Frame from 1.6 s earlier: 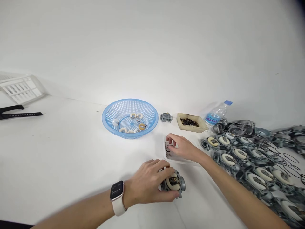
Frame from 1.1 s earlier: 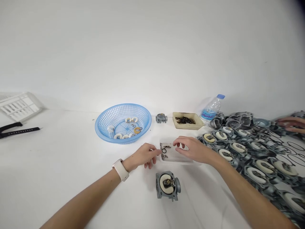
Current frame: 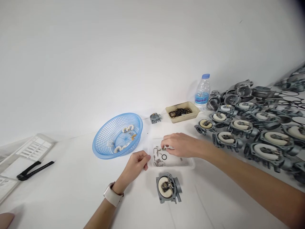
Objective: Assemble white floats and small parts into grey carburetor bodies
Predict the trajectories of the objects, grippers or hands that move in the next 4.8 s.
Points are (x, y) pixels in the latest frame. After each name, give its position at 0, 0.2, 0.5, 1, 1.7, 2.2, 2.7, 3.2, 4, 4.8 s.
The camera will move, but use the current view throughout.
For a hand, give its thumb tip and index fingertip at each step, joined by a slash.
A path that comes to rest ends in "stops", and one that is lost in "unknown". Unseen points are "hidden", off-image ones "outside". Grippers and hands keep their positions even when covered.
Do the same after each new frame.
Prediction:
clear plastic tray of small parts: (172, 155) (172, 155) (165, 154) stops
left hand: (151, 154)/(147, 163) (150, 154)/(146, 164) (167, 199)/(156, 171) (179, 210)/(163, 182) (179, 208)/(162, 178) (180, 208)/(162, 177) (180, 207)/(161, 182) (179, 207)/(162, 182) (170, 197)/(165, 177) (171, 194)/(166, 175)
right hand: (169, 147)/(164, 151) (164, 150)/(158, 154) (161, 152)/(155, 156) (159, 152)/(155, 154) (161, 153)/(156, 156) (160, 153)/(156, 156) (162, 155)/(156, 159) (161, 154)/(155, 158) (179, 170)/(176, 172) (170, 173)/(170, 174)

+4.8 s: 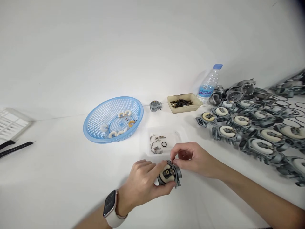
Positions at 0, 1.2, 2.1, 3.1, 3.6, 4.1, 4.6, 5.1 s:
right hand: (173, 161)/(173, 162) (175, 162)/(168, 161) (179, 179)/(167, 166) (182, 179)/(165, 162) (183, 181)/(165, 161) (183, 180)/(165, 161) (182, 180)/(165, 160) (181, 178)/(164, 159)

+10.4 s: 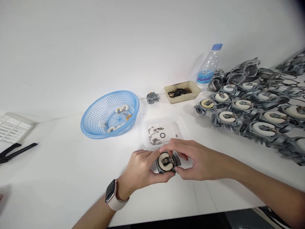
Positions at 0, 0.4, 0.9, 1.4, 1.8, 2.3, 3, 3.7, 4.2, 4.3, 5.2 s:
right hand: (180, 168)/(161, 154) (178, 161)/(162, 150) (182, 167)/(163, 152) (182, 165)/(163, 151) (185, 170)/(165, 150) (183, 170)/(164, 149) (181, 164)/(165, 146) (180, 165)/(163, 147) (182, 167)/(163, 152) (179, 164)/(162, 149) (180, 166)/(163, 148)

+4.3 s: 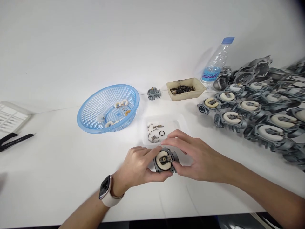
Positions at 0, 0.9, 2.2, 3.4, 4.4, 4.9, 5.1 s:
right hand: (177, 164)/(161, 147) (179, 167)/(162, 146) (179, 165)/(161, 144) (179, 171)/(159, 148) (180, 169)/(160, 151) (178, 164)/(160, 151) (180, 169)/(160, 154)

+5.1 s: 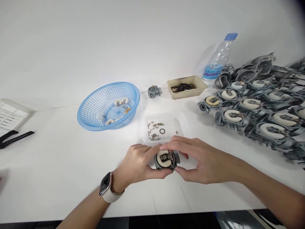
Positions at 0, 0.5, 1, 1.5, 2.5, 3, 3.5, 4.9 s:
right hand: (180, 166)/(160, 151) (177, 158)/(161, 147) (179, 163)/(162, 154) (177, 161)/(161, 151) (179, 163)/(161, 148) (176, 159)/(161, 144) (180, 164)/(163, 148) (179, 158)/(163, 146)

